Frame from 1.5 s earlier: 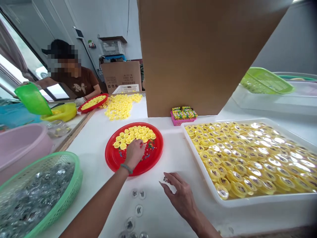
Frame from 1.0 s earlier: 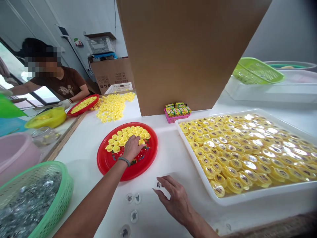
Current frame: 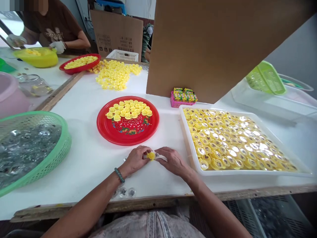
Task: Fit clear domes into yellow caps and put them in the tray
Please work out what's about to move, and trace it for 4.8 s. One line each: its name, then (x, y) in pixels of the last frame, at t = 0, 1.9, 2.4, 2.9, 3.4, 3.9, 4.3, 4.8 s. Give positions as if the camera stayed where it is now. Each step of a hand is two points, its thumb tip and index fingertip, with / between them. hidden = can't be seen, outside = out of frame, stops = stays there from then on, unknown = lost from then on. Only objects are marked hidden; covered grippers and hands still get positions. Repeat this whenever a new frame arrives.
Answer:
yellow cap: (151, 155) (254, 119) (236, 122) hidden hidden hidden hidden hidden
clear dome with picture: (157, 155) (256, 118) (237, 121) hidden hidden hidden hidden hidden
clear dome with picture: hidden hidden hidden hidden (136, 164) (143, 157) (149, 153) (148, 154)
right hand: (158, 158)/(154, 153) (251, 119)/(253, 121) (234, 119)/(237, 121) (201, 135)/(194, 131) (139, 167)/(135, 165) (145, 163)/(145, 152) (153, 155)/(150, 154) (150, 161)/(147, 152)

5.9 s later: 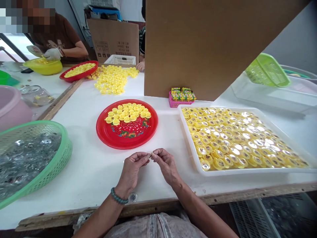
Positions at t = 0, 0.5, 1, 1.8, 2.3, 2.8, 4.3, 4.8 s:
clear dome with picture: (151, 157) (147, 158) (151, 154) (153, 159) (148, 159) (147, 159) (251, 118) (244, 120)
yellow cap: hidden hidden hidden (147, 158) (147, 159) (147, 160) (250, 119) (242, 121)
left hand: (149, 156)/(148, 154) (151, 157)/(149, 158) (134, 116)/(133, 113) (151, 162)/(152, 153) (146, 160)/(148, 154) (147, 158)/(147, 151) unknown
right hand: (154, 155)/(153, 156) (149, 163)/(147, 154) (151, 158)/(151, 151) (155, 164)/(152, 155) (150, 162)/(148, 157) (148, 161)/(150, 162) (247, 118)/(250, 118) (240, 121)/(242, 120)

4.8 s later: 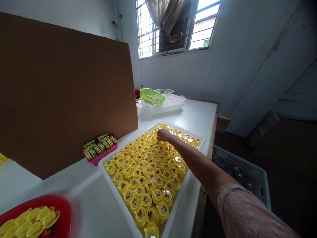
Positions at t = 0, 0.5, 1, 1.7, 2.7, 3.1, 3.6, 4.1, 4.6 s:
right hand: (157, 139)/(158, 137) (149, 145)/(146, 140) unknown

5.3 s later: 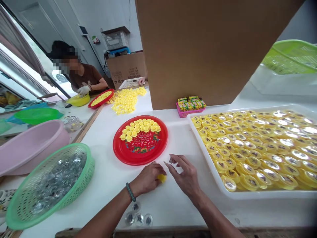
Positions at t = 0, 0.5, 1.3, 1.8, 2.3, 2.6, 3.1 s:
clear dome with picture: (172, 161) (175, 159) (176, 160) (173, 164) (169, 179) (164, 179) (160, 177)
right hand: (170, 163)/(169, 156) (173, 162)/(172, 154) (172, 162)/(173, 155) (169, 168)/(168, 160) (170, 182)/(165, 172) (165, 183)/(160, 175) (162, 182)/(164, 180)

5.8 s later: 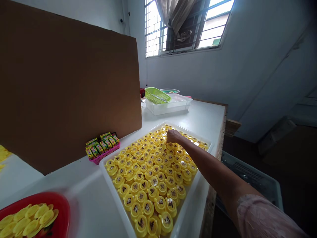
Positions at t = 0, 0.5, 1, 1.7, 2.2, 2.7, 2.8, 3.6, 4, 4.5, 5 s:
right hand: (166, 140)/(169, 139) (164, 140)/(161, 138) unknown

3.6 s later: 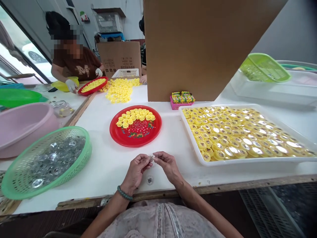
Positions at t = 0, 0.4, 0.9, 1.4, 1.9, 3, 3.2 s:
clear dome with picture: (152, 158) (151, 158) (150, 158) (152, 156) (156, 154) (158, 155) (159, 157)
left hand: (150, 158)/(149, 158) (149, 156)/(148, 154) (149, 159)/(151, 154) (150, 156)/(150, 154) (135, 133)/(137, 134) (131, 133)/(131, 129) (133, 136)/(134, 132)

